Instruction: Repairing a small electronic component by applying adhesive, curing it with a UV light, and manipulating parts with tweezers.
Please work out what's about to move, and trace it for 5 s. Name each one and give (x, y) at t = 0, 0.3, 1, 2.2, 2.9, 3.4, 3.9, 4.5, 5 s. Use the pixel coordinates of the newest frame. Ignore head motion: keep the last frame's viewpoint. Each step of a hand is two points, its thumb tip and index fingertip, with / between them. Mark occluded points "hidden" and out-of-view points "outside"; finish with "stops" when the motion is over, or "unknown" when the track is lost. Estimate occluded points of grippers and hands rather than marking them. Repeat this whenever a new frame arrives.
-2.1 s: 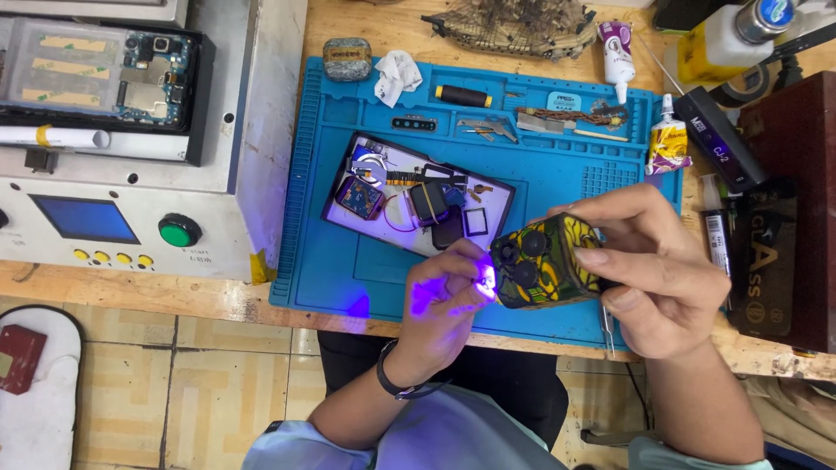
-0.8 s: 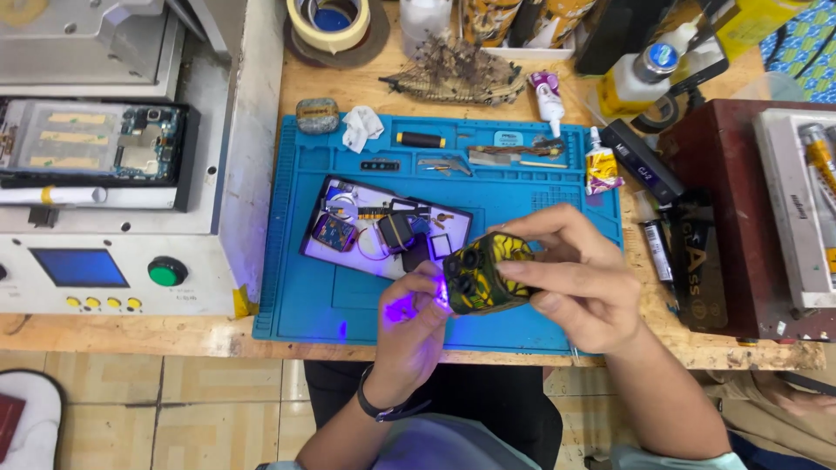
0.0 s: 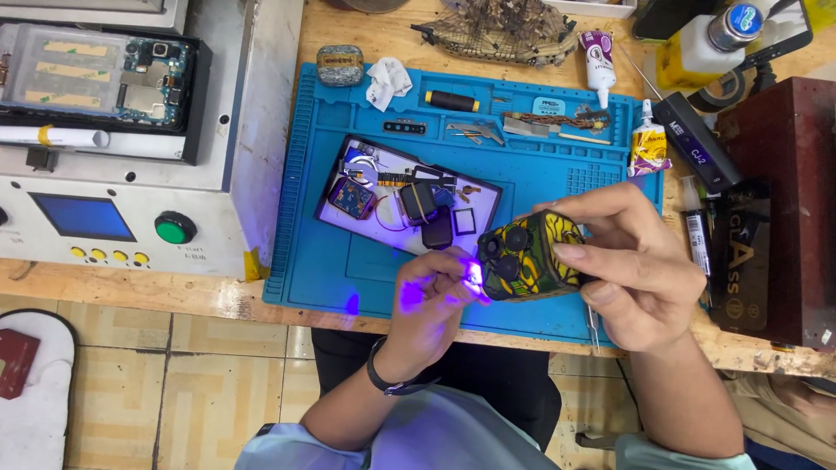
yellow and black patterned UV lamp: (533, 256) (534, 256) (533, 255) (528, 261) (527, 263) (541, 263) (544, 189) (523, 207) (538, 199)
tiny gold component: (473, 274) (473, 274) (472, 274) (470, 280) (474, 285) (490, 288) (457, 286) (428, 277) (427, 280)
left hand: (476, 293)/(465, 276) (475, 289)/(467, 275) (480, 291)/(469, 281) (474, 295)/(462, 280) (484, 307)/(474, 275) (501, 305)/(484, 279) (460, 294)/(463, 277) (423, 286)/(434, 267) (428, 287)/(431, 273)
right hand: (597, 286)/(562, 253) (600, 286)/(564, 253) (601, 286)/(564, 253) (594, 288)/(556, 261) (595, 286)/(562, 259) (612, 286)/(580, 256) (552, 200)/(537, 169) (513, 255)/(504, 187) (583, 254)/(613, 214)

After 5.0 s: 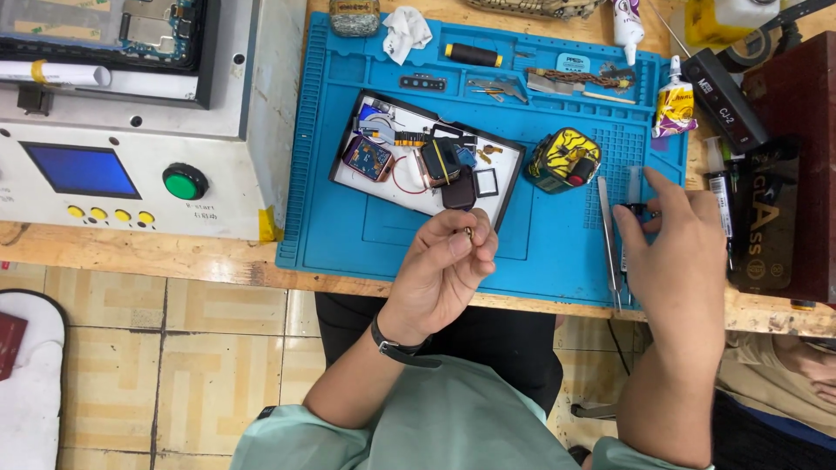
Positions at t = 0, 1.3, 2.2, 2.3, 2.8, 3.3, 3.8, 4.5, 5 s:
tiny gold component: (468, 234) (489, 242) (495, 244) stops
black adhesive syringe with white label: (635, 213) (635, 196) (624, 257) (627, 261) (625, 258) (622, 258) (621, 259) (618, 253) (618, 250)
left hand: (468, 242)/(473, 226) (480, 241)/(493, 236) (488, 246)/(494, 236) stops
right hand: (620, 212)/(653, 169) (607, 211)/(694, 134) (596, 276)/(693, 248) (601, 278)/(700, 255) (597, 280)/(678, 242) (598, 282)/(671, 249) (601, 279)/(672, 251) (600, 271)/(662, 241) (602, 268)/(658, 237)

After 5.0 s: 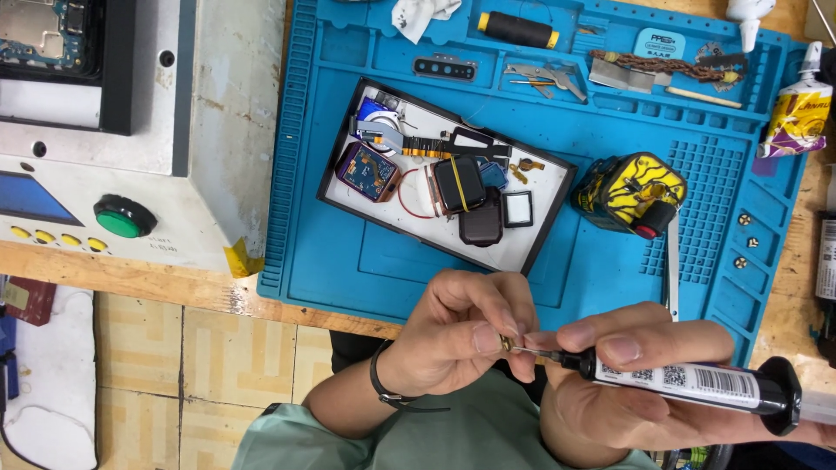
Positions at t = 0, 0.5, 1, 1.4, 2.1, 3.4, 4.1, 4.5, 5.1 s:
tiny gold component: (506, 343) (505, 348) (503, 347) (495, 354) (480, 353) (527, 342) stops
black adhesive syringe with white label: (683, 379) (683, 380) (682, 378) (728, 402) outside (615, 374) stops
left hand: (495, 337)/(507, 329) (494, 342)/(503, 331) (491, 351)/(500, 332) (487, 352)/(492, 338) (474, 356)/(484, 338) (516, 340)/(532, 331) stops
right hand: (653, 392)/(759, 399) (696, 408)/(652, 353) (720, 423)/(647, 343) (645, 355)/(808, 418) unknown

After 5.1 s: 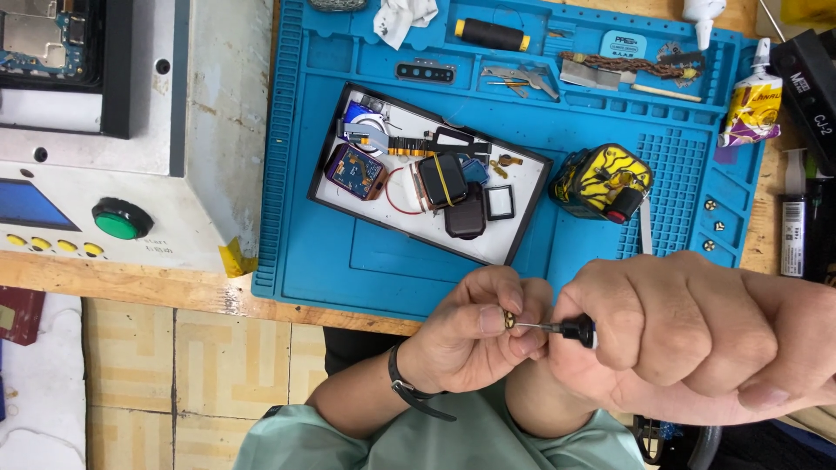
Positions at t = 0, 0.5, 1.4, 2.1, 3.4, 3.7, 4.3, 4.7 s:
tiny gold component: (509, 320) (508, 321) (507, 325) (507, 332) (507, 332) (507, 332) (507, 334) (508, 339)
right hand: (825, 362)/(758, 402) (815, 365)/(763, 405) outside/(767, 404) outside/(770, 404) outside/(779, 403) outside/(780, 405) outside/(779, 399) outside/(778, 399)

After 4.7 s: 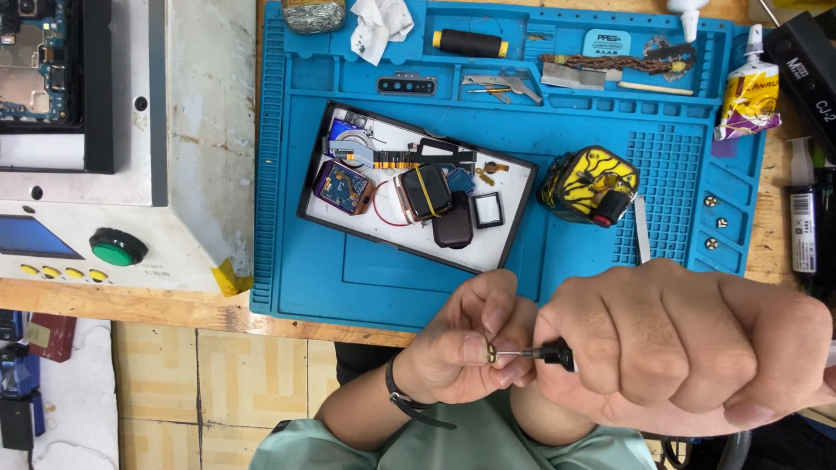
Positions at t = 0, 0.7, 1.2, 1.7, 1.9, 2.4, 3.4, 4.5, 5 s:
right hand: outside/(748, 418) outside/(749, 408) outside/(749, 414) (781, 373)/(749, 418) (736, 383)/(753, 419) (741, 386)/(742, 413) (718, 396)/(722, 425) (707, 408)/(715, 429) (692, 409)/(711, 432)

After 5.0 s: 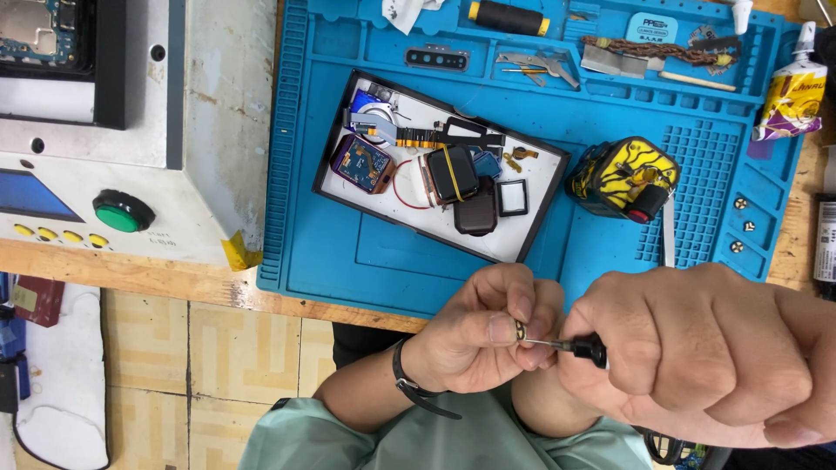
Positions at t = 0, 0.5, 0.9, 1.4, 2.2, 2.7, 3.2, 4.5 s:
tiny gold component: (520, 332) (519, 333) (521, 336) (526, 340) (526, 348) (519, 346) stops
black adhesive syringe with white label: (592, 349) (599, 345) (603, 342) (609, 350) (604, 365) (596, 362) stops
left hand: (509, 331)/(516, 317) (510, 332)/(516, 320) (512, 332)/(518, 323) (515, 332)/(523, 330) stops
right hand: (761, 417)/(776, 441) (789, 407)/(789, 429) (810, 406)/(802, 424) (799, 419)/(805, 434) (821, 426)/(800, 455) (783, 435)/(784, 453) (766, 436)/(793, 456) (783, 418)/(788, 449)

